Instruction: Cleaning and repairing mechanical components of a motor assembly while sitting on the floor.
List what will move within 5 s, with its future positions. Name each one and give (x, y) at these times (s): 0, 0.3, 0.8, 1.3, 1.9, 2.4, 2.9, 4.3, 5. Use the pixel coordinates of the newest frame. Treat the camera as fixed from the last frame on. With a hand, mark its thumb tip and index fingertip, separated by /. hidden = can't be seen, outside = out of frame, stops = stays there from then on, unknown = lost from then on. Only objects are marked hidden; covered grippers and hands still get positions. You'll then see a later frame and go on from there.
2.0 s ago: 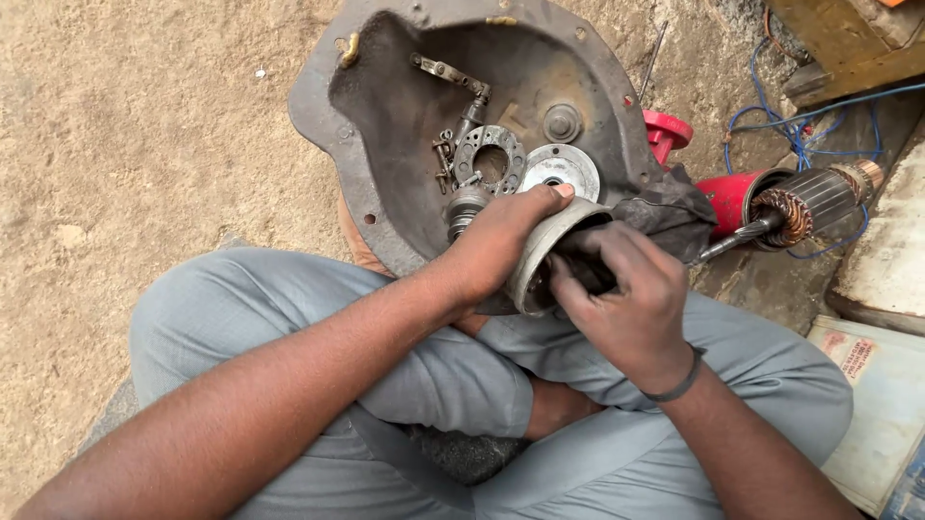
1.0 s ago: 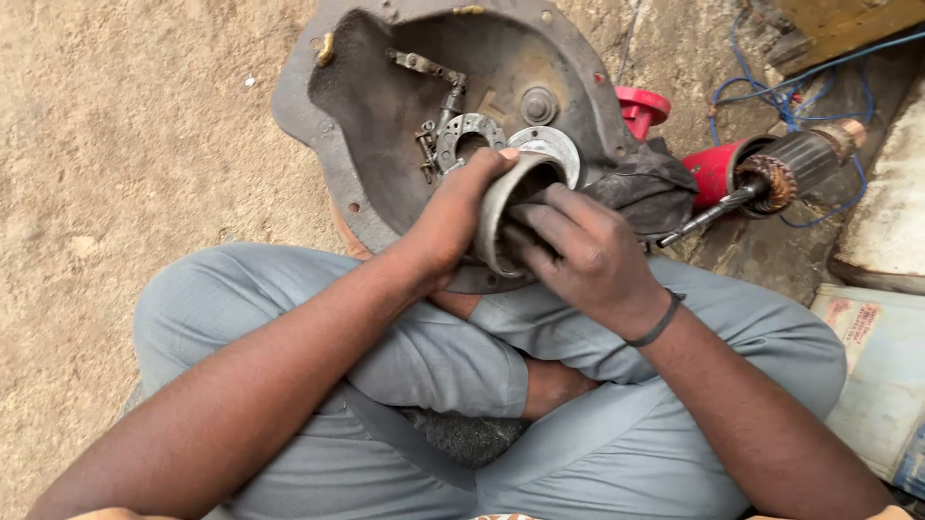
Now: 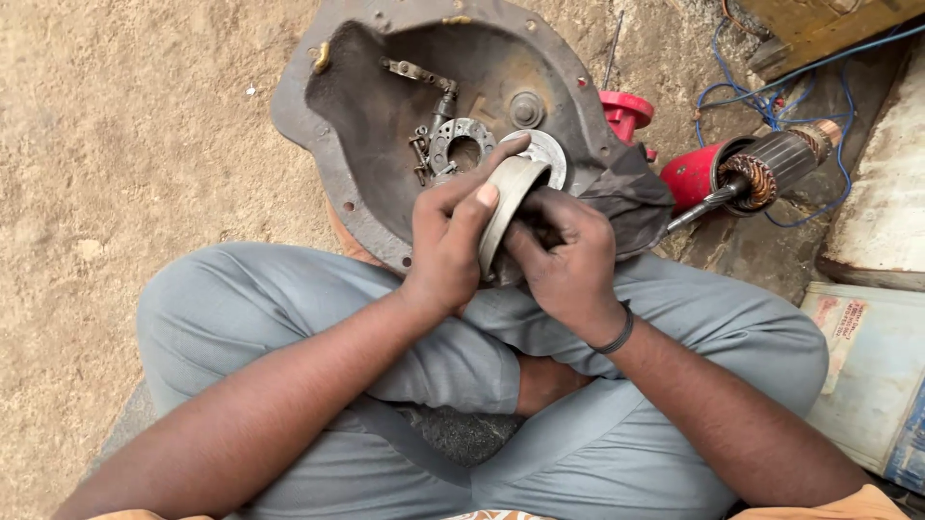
round grey metal end cap: (515, 217) (543, 226) (561, 206) (544, 209) (503, 149) (518, 224) (513, 262) (538, 196) (551, 200)
dark grey rag: (622, 202) (581, 277) (575, 295) (572, 280) (573, 257) (652, 242) (639, 236) (657, 173) (650, 175)
left hand: (490, 193)/(525, 164) (530, 256)/(556, 160) (591, 275)/(593, 147) (518, 267)/(595, 170) (431, 100)/(512, 116) (456, 127)/(516, 167) (479, 156)/(506, 207) (474, 127)/(544, 190) (488, 121)/(566, 176)
right hand: (507, 224)/(512, 215) (561, 206)/(526, 188) (586, 198)/(543, 167) (574, 199)/(527, 190) (594, 214)/(574, 202) (684, 200)/(682, 197) (658, 195)/(659, 190) (681, 144)/(666, 150) (663, 160)/(652, 130)

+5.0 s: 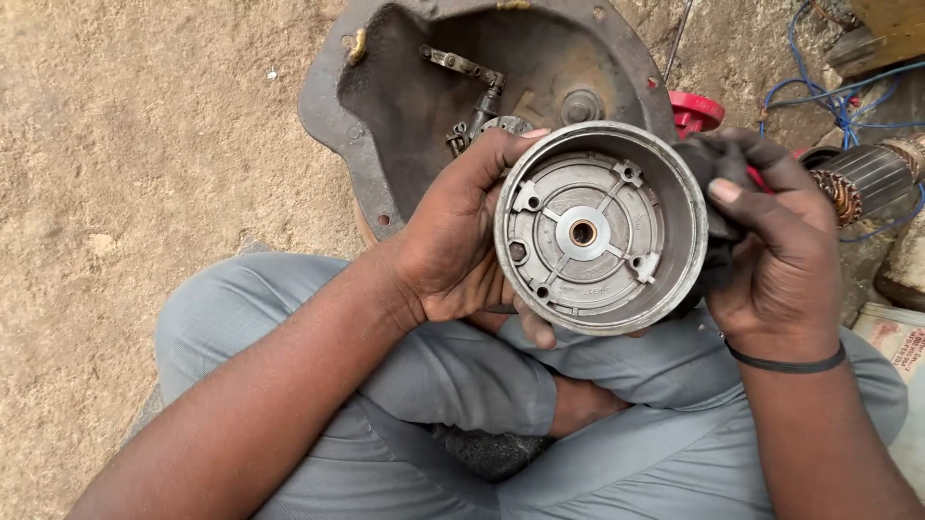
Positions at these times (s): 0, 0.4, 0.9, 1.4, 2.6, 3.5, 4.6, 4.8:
round grey metal end cap: (598, 228) (600, 233) (579, 222) (544, 219) (591, 194) (632, 209) (543, 197) (557, 170)
dark grey rag: (714, 195) (717, 190) (629, 198) (567, 226) (621, 224) (686, 200) (587, 211) (599, 174)
left hand: (527, 132)/(617, 200) (533, 138)/(618, 184) (546, 150)/(610, 143) (524, 143)/(584, 172) (609, 213)/(621, 142) (606, 182)/(630, 206) (532, 165)/(558, 157) (557, 167)/(567, 176)
right hand: (733, 179)/(720, 141) (758, 178)/(778, 126) (644, 236)/(653, 173) (560, 252)/(564, 161) (570, 273)/(680, 190) (666, 168)/(662, 154) (589, 225)/(575, 129) (589, 177)/(593, 139)

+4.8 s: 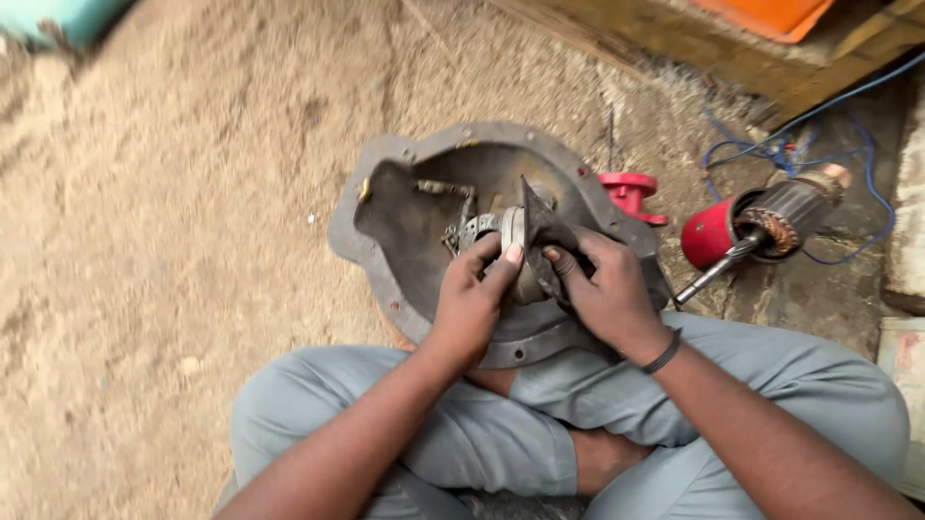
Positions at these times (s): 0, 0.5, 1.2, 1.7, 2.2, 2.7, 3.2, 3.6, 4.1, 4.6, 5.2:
round grey metal end cap: (520, 254) (525, 255) (515, 261) (541, 260) (525, 265) (531, 261) (529, 280) (518, 290) (515, 289) (517, 296) (514, 286)
dark grey rag: (556, 253) (573, 258) (561, 260) (585, 248) (570, 246) (578, 256) (580, 260) (548, 267) (553, 258) (555, 269) (549, 269)
left hand: (518, 252)/(530, 258) (517, 248)/(531, 248) (508, 249)/(524, 255) (530, 260)/(543, 263) (515, 256)/(531, 261) (520, 256)/(534, 261) (509, 252)/(520, 269) (493, 249)/(512, 261) (495, 255)/(507, 267) (492, 258)/(509, 269) (487, 251)/(500, 260)
right hand: (548, 256)/(546, 228) (552, 264)/(563, 240) (547, 271)/(552, 250) (576, 249)/(581, 243) (549, 275)/(562, 268) (560, 253)/(559, 244) (565, 267)/(571, 257) (554, 302)/(562, 280) (549, 303)/(564, 277) (547, 297)/(565, 278) (540, 306)/(554, 276)

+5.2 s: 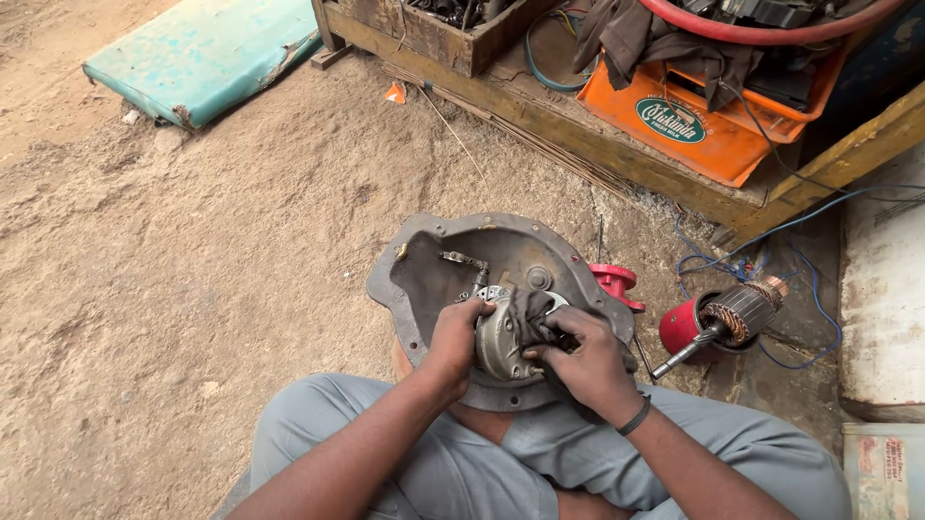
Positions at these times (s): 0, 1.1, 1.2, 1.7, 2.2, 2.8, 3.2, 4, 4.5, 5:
round grey metal end cap: (507, 338) (510, 323) (511, 323) (517, 314) (515, 312) (515, 324) (504, 332) (502, 335) (501, 325) (526, 341)
dark grey rag: (538, 321) (550, 318) (551, 318) (557, 306) (555, 306) (655, 299) (505, 328) (510, 328) (587, 300) (544, 296)
left hand: (486, 304)/(497, 314) (489, 303)/(509, 302) (489, 302)/(509, 303) (496, 302)/(514, 305) (505, 304)/(516, 305) (481, 296)/(499, 300) (489, 317)/(487, 308) (480, 299)/(484, 322) (462, 296)/(473, 291) (529, 327)/(522, 333)
right hand: (529, 353)/(542, 327) (532, 339)/(539, 334) (532, 339)/(541, 335) (543, 339)/(559, 323) (547, 346)/(557, 327) (697, 288)/(682, 298) (526, 373)/(527, 336) (527, 351)/(534, 330) (613, 295)/(611, 299) (556, 333)/(564, 323)

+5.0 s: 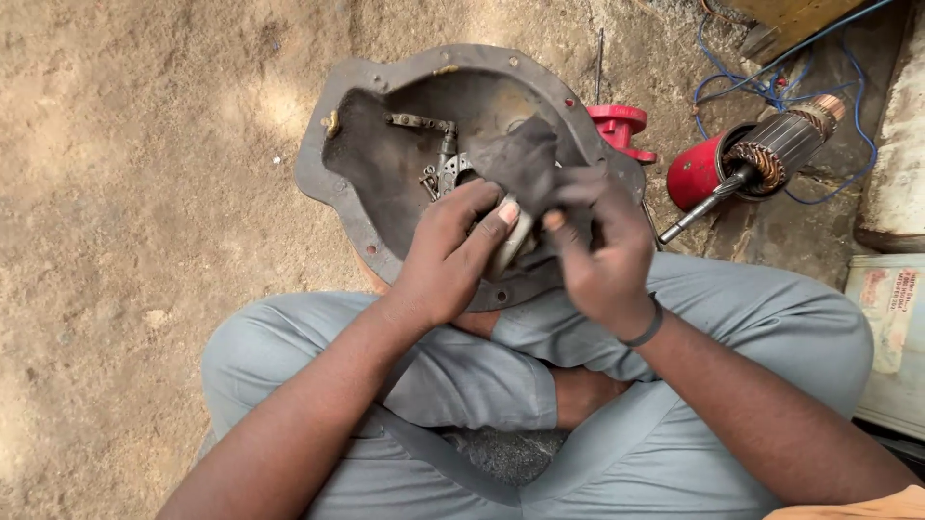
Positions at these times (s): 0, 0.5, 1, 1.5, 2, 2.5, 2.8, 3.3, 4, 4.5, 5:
round grey metal end cap: (506, 228) (513, 211) (502, 221) (498, 216) (500, 211) (575, 191) (550, 216) (529, 226) (522, 223) (441, 160) (570, 231)
dark grey rag: (526, 166) (531, 197) (513, 184) (515, 176) (506, 256) (578, 128) (557, 148) (521, 166) (576, 290) (559, 262) (792, 170)
left hand: (509, 212)/(500, 217) (484, 189)/(484, 206) (479, 198)/(482, 213) (480, 203)/(472, 230) (448, 202)/(459, 226) (488, 224)/(514, 176) (515, 231)/(515, 165) (502, 254)/(520, 188) (567, 280)/(489, 153) (470, 183)/(416, 119) (586, 270)/(565, 166)
right hand: (543, 213)/(553, 199) (546, 194)/(547, 194) (534, 206)/(537, 196) (522, 222)/(527, 209) (532, 214)/(510, 218) (598, 214)/(581, 151) (540, 281)/(572, 191) (588, 207)/(551, 185) (572, 187)/(502, 213) (635, 191)/(603, 199) (885, 121)/(835, 95)

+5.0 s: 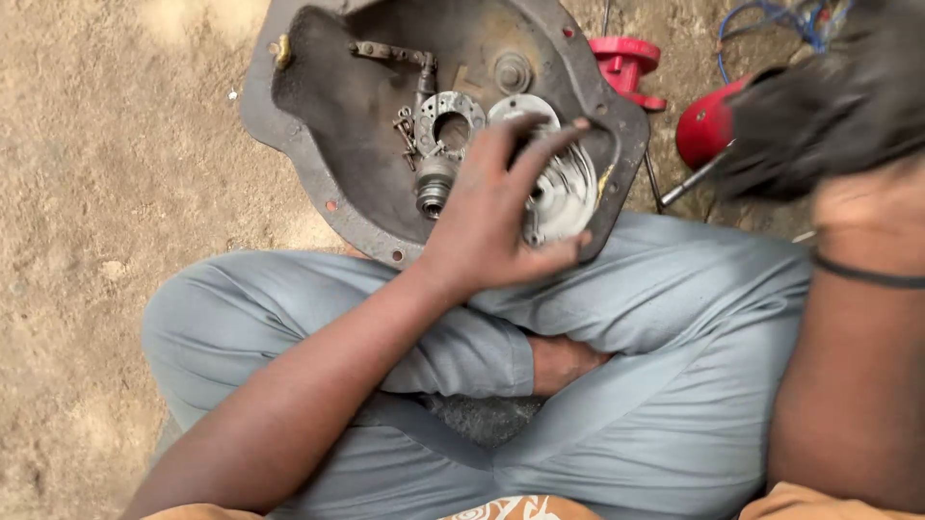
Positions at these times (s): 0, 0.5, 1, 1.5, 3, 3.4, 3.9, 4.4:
round grey metal end cap: (558, 196) (519, 206) stops
dark grey rag: (817, 123) (648, 123) (643, 138) (633, 128) (575, 142) (551, 167) (561, 200) (564, 180)
metal fork lever with plunger: (402, 56) (402, 56) (419, 73) (429, 47) (525, 139) (528, 132) (544, 152) (538, 126)
left hand: (577, 237)/(558, 116) (564, 190)/(543, 136) (394, 54)/(378, 61) (390, 30)/(388, 35) (546, 148)/(522, 102) (524, 134)/(527, 112) (526, 149)/(536, 130) (527, 135)/(517, 113)
right hand: outside/(880, 31) (737, 73)/(726, 134) (721, 81)/(703, 136) (670, 113)/(672, 54) (552, 144)/(550, 123) (552, 155)/(533, 131) (570, 149)/(538, 147) (588, 152)/(577, 107)

